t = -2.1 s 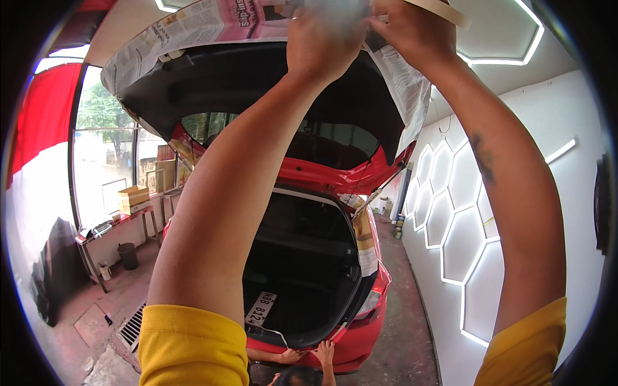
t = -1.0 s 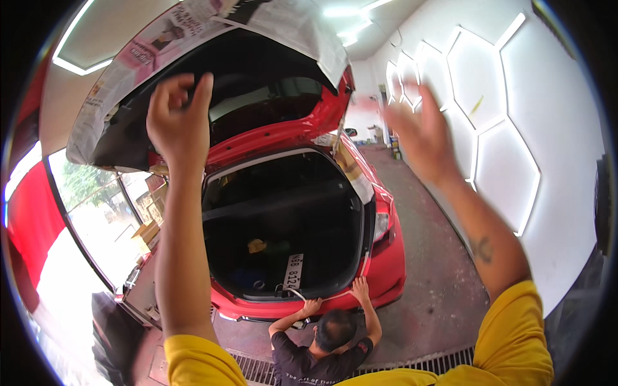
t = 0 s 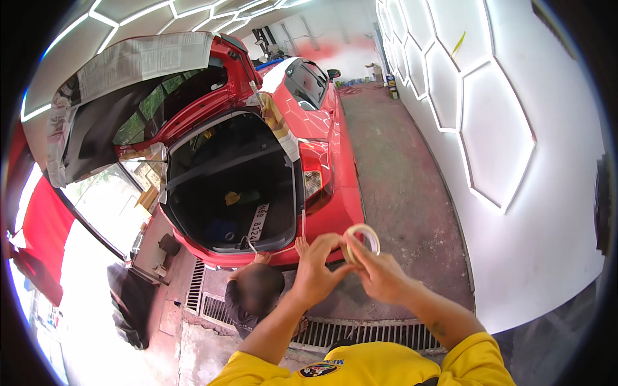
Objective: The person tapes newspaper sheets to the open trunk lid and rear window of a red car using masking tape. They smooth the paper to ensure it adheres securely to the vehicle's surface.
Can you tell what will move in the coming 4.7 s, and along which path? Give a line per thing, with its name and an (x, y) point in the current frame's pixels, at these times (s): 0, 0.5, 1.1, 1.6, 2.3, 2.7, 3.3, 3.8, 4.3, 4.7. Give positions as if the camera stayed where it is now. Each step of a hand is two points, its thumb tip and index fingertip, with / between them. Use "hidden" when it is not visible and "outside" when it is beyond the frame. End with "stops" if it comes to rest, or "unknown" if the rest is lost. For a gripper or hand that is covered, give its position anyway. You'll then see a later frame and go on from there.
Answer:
roll of masking tape: (362, 242) (375, 243) (347, 206) (347, 164) (323, 99) (292, 62) (233, 15) (230, 15) stops
left hand: (352, 269)/(343, 243) (372, 260)/(360, 246) (340, 212)/(336, 214) (333, 187)/(330, 188) (319, 117)/(320, 113) (276, 97)/(277, 95) (201, 57)/(196, 62) (199, 58)/(196, 61) stops
right hand: (357, 271)/(350, 231) (375, 263)/(361, 235) (353, 211)/(342, 201) (345, 164)/(338, 163) (323, 115)/(320, 115) (285, 80)/(284, 78) (211, 37)/(211, 35) stops

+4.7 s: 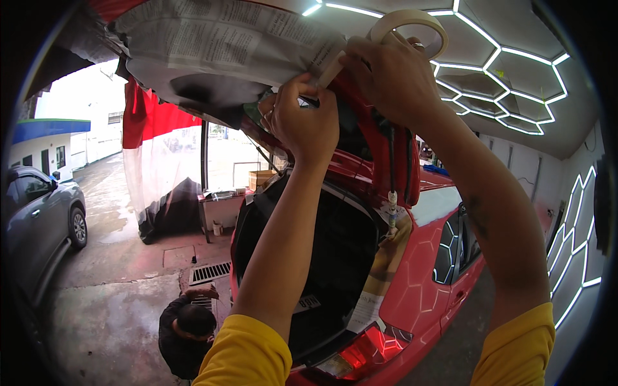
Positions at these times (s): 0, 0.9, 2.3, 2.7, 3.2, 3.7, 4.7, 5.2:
roll of masking tape: (409, 36) (413, 36) (500, 313) outside outside (134, 354) (180, 258) (198, 229)
left hand: (323, 93)/(315, 91) (324, 90)/(308, 91) (238, 362)/(234, 363) outside unknown
right hand: (349, 59)/(354, 55) (346, 59)/(365, 53) (438, 315)/(451, 297) outside outside (128, 355)/(135, 349) (163, 278)/(167, 280) (195, 226)/(196, 230)

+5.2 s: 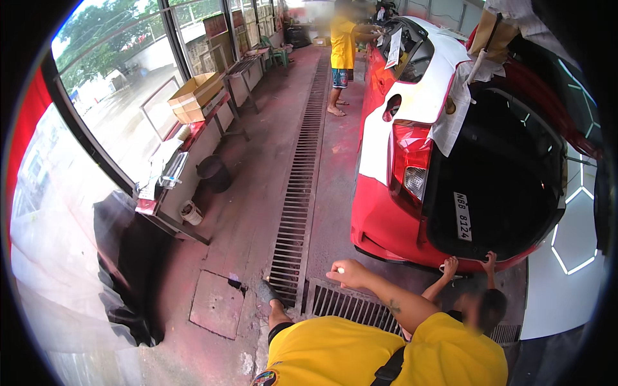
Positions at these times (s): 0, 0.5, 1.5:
roll of masking tape: (341, 271) (330, 206) (388, 76)
left hand: (269, 367)/(266, 368) (216, 216)/(214, 218) (285, 113)/(284, 114)
right hand: (329, 276)/(335, 277) (317, 207)/(318, 208) (377, 77)/(384, 71)

